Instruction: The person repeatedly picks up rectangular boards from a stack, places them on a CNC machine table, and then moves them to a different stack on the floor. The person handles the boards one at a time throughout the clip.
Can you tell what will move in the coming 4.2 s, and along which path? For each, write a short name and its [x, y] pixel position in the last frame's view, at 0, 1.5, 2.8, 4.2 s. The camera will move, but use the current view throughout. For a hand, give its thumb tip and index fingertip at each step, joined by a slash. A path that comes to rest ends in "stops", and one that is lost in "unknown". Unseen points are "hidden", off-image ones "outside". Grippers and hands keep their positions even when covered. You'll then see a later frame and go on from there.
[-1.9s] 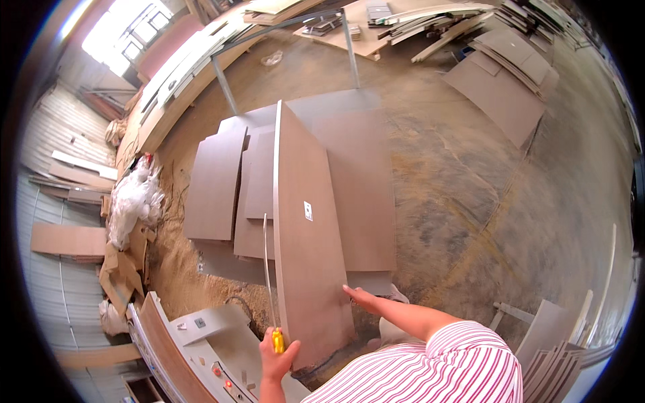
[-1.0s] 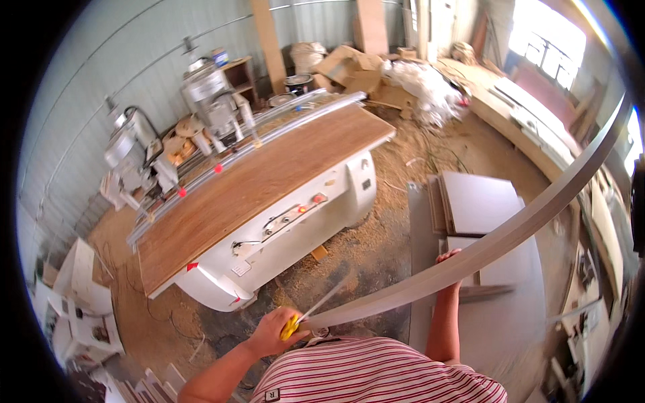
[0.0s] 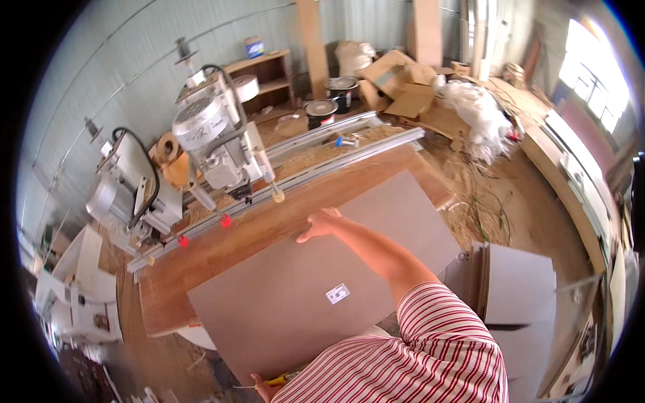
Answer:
yellow air blow gun with long nozzle: [276, 381] [263, 355] [253, 375] [282, 363]
large brown board with label: [322, 272] [338, 218] [338, 214] [269, 242]
left hand: [252, 370]/[260, 365] [271, 350]/[270, 349] [266, 368]/[269, 369] [293, 357]/[294, 357]
right hand: [301, 242]/[313, 224] [349, 262]/[332, 245] [376, 234]/[375, 218] [354, 263]/[358, 231]

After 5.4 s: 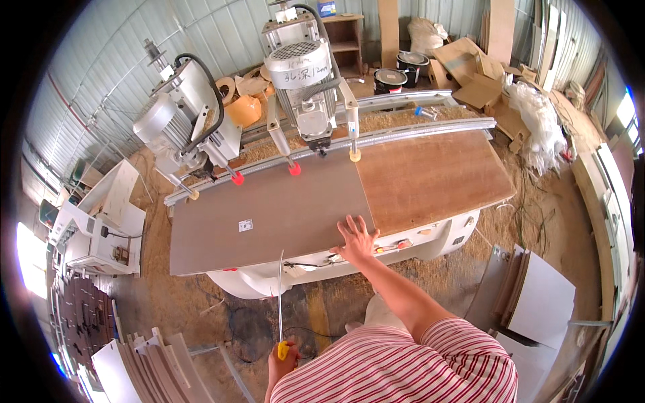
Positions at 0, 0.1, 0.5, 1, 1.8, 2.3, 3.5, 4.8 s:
yellow air blow gun with long nozzle: [282, 350] [285, 351] [289, 348] [294, 357] [251, 348] [275, 309] outside outside
large brown board with label: [267, 214] [268, 215] [270, 212] [272, 214] [258, 219] [266, 230] [189, 358] [117, 385]
left hand: [294, 346]/[294, 346] [296, 348]/[296, 349] [300, 345]/[300, 348] [303, 352]/[303, 356] [258, 339]/[261, 341] [274, 299]/[278, 300] outside outside
right hand: [334, 251]/[341, 223] [334, 252]/[341, 223] [336, 249]/[341, 226] [379, 288]/[384, 287] [368, 235]/[377, 238] [378, 244]/[379, 250] [280, 270]/[280, 268] [133, 380]/[140, 383]

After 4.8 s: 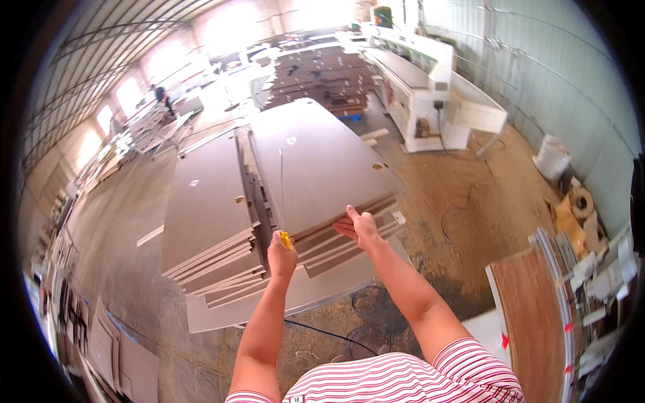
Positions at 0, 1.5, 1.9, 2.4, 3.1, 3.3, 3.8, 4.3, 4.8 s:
yellow air blow gun with long nozzle: [285, 240] outside outside outside hidden outside outside [501, 364] [522, 399]
large brown board with label: [317, 161] hidden hidden hidden hidden hidden hidden hidden [508, 350]
left hand: [292, 239]/[284, 234] outside outside outside unknown
right hand: [352, 209]/[347, 217] outside outside outside outside outside outside outside unknown

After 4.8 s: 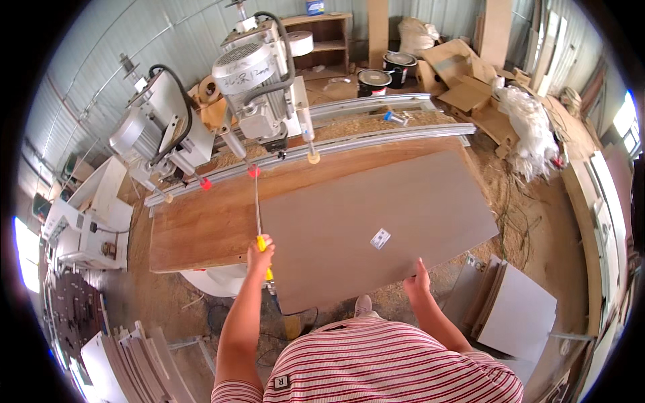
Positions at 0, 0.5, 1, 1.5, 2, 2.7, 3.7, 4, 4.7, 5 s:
yellow air blow gun with long nozzle: [262, 244] [264, 315] [251, 335] [253, 338] [263, 335] [260, 339] [261, 340] [248, 356] [238, 356] [239, 357]
large brown board with label: [373, 224] [359, 198] [354, 200] [356, 202] [358, 200] [361, 195] [290, 214] [248, 223] [231, 230] [232, 231]
left hand: [271, 248]/[269, 237] [273, 316]/[269, 307] [258, 335]/[256, 327] [261, 338]/[259, 330] [272, 335]/[269, 328] [271, 335]/[271, 331] [272, 338]/[272, 333] [258, 353]/[259, 350] [246, 355]/[246, 351] [248, 355]/[250, 350]
right hand: [421, 259]/[416, 255] [384, 230]/[384, 228] [383, 226]/[380, 228] [382, 226]/[380, 227] [380, 228]/[378, 234] [435, 214]/[434, 218] [348, 238]/[346, 242] [295, 248]/[295, 252] [271, 252]/[273, 254] [271, 253]/[273, 257]

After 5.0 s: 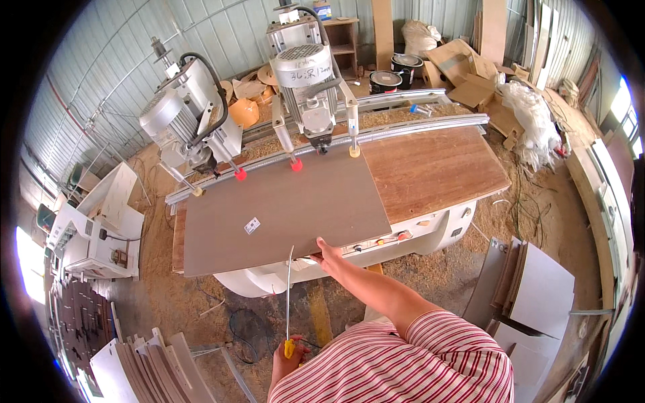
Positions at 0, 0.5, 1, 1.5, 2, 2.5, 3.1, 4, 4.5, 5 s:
yellow air blow gun with long nozzle: [289, 348] [295, 348] [311, 347] [300, 336] [278, 308] [314, 314] outside outside outside outside
large brown board with label: [283, 213] [286, 208] [290, 205] [287, 207] [288, 226] [318, 258] [184, 360] [111, 389] [114, 390] hidden
left hand: [300, 345]/[301, 339] [308, 343]/[308, 341] [327, 344]/[328, 342] [311, 331]/[312, 331] [279, 298]/[280, 299] [314, 302]/[316, 304] outside outside outside outside
right hand: [318, 239]/[318, 243] [329, 247]/[329, 254] [391, 257]/[390, 262] [386, 225]/[383, 235] [399, 248]/[398, 248] [385, 239]/[385, 243] [287, 255]/[289, 247] [131, 382]/[137, 382] [153, 381]/[162, 381] [301, 381]/[306, 379]

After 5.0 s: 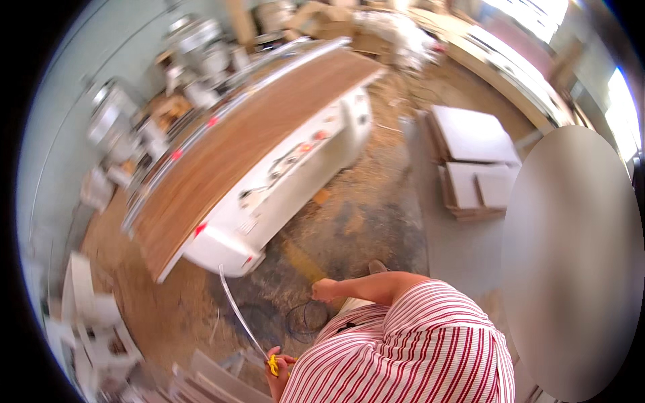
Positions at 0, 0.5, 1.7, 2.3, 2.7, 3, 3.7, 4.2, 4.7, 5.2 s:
yellow air blow gun with long nozzle: [273, 365] [380, 242] [405, 172] [401, 171] [411, 174] [412, 173] [452, 186] [440, 131] [313, 139] [272, 231]
small brown board: [496, 189] [496, 189] [505, 190] [482, 250] [483, 239] [483, 239] [483, 239] [483, 239] [483, 239] hidden
narrow brown board with label: [465, 186] [465, 186] [465, 186] [465, 186] [465, 186] [486, 190] [498, 172] [474, 155] [396, 113] [306, 113]
left hand: [280, 356]/[277, 348] [388, 247]/[385, 240] [410, 181]/[408, 182] [405, 180]/[404, 180] [416, 181]/[415, 180] [417, 179]/[415, 178] [455, 195]/[454, 185] [446, 144]/[446, 138] [325, 136]/[324, 140] [281, 223]/[281, 224]
right hand: [320, 301]/[323, 299] [413, 234]/[415, 236] [487, 206]/[490, 219] [467, 272]/[459, 281] [460, 215]/[456, 224] [456, 214]/[456, 220] [456, 183]/[458, 195] [467, 181]/[458, 180] [426, 109]/[423, 112] [322, 102]/[327, 104]

